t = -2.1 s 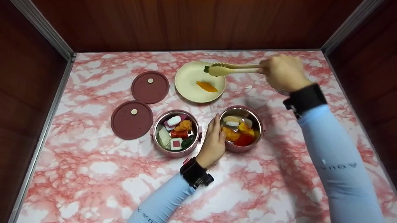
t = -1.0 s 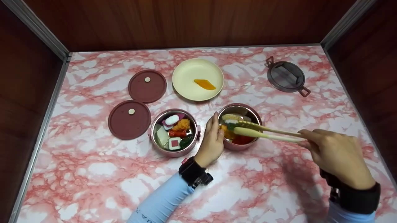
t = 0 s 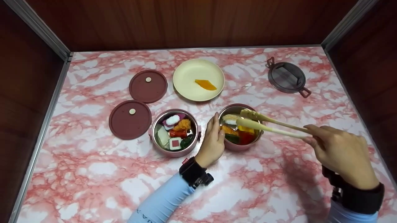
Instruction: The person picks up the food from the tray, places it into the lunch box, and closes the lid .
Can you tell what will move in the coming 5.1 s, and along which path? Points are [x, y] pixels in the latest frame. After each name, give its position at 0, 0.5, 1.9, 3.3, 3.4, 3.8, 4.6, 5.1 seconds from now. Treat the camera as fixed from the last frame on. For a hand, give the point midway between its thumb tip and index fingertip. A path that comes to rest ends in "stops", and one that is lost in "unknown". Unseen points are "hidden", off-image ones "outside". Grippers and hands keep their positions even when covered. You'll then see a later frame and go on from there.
pale yellow tongs: [274, 126] [276, 109] [224, 72] [220, 77] [221, 76] [235, 73] [273, 125] [267, 130]
orange food slice: [206, 85] [206, 85] [206, 85] [202, 85] [203, 84] [210, 79] [238, 121] [235, 127]
right hand: [306, 130] [307, 116] [247, 67] [242, 75] [244, 74] [261, 73] [306, 129] [299, 138]

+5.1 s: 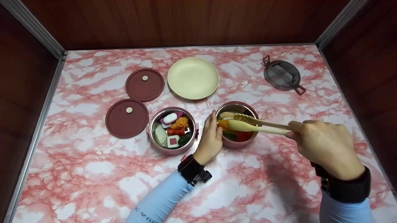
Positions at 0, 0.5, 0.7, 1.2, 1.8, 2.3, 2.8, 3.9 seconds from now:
pale yellow tongs: [264, 126] [269, 116] [271, 103] [258, 88] [222, 74] [205, 77] [204, 79] [211, 80]
right hand: [295, 133] [301, 122] [304, 111] [284, 94] [242, 77] [225, 77] [223, 81] [257, 92]

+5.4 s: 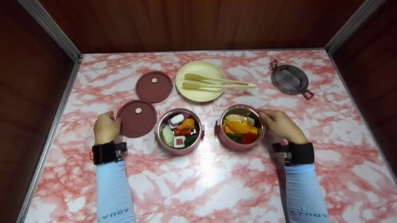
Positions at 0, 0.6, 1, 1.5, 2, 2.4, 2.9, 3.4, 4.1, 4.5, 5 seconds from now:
maroon round lid with white valve: [136, 118] [137, 119] [131, 100] [162, 96] [182, 106] [179, 121] [179, 127] stops
left hand: [120, 111] [121, 116] [116, 103] [145, 97] [166, 103] [165, 112] [164, 121] [163, 121] [163, 120] [171, 124] [172, 125]
right hand: [260, 111] [260, 112] [271, 96] [215, 108] [209, 104] [205, 112] [202, 115] [201, 116] [203, 114] [193, 124] [192, 128]

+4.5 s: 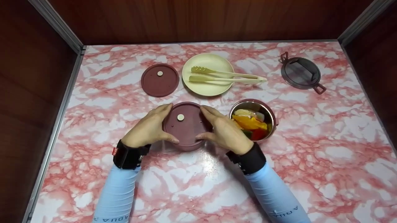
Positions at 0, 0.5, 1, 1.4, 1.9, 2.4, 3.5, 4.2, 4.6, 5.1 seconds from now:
left hand: [179, 120] [179, 121] [181, 120] [181, 120] [178, 121] [181, 124] [173, 111] [171, 115] [172, 115] [164, 107]
right hand: [202, 120] [201, 123] [197, 121] [196, 122] [203, 120] [206, 120] [208, 109] [209, 111] [213, 109] [217, 108]

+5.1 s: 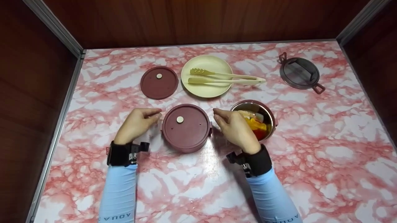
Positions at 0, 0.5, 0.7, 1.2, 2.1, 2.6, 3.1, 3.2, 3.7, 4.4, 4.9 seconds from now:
maroon round lid with white valve: [159, 82] [159, 82] [159, 82] [160, 82] [158, 73] [201, 79] [252, 107] [255, 108] [256, 118] [254, 121] [254, 121]
left hand: [164, 110] [142, 78] [144, 79] [147, 80] [145, 75] [180, 81] [234, 105] [237, 107] [240, 118] [236, 118] [236, 117]
right hand: [216, 110] [227, 104] [244, 100] [277, 103] [270, 109] [278, 95] [279, 100] [279, 102] [275, 109] [275, 111] [275, 113]

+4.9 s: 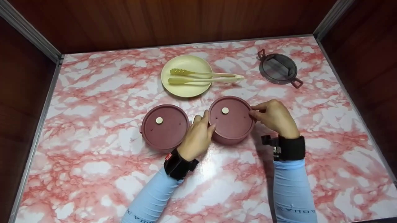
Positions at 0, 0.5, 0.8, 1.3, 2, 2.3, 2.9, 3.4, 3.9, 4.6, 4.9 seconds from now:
left hand: [214, 115] [217, 117] [219, 115] [218, 109] [219, 117] [220, 116] [224, 115] [224, 115] [224, 114] [189, 98] [158, 100]
right hand: [252, 109] [252, 109] [252, 107] [248, 103] [248, 110] [248, 113] [249, 114] [249, 115] [249, 112] [247, 92] [218, 105]

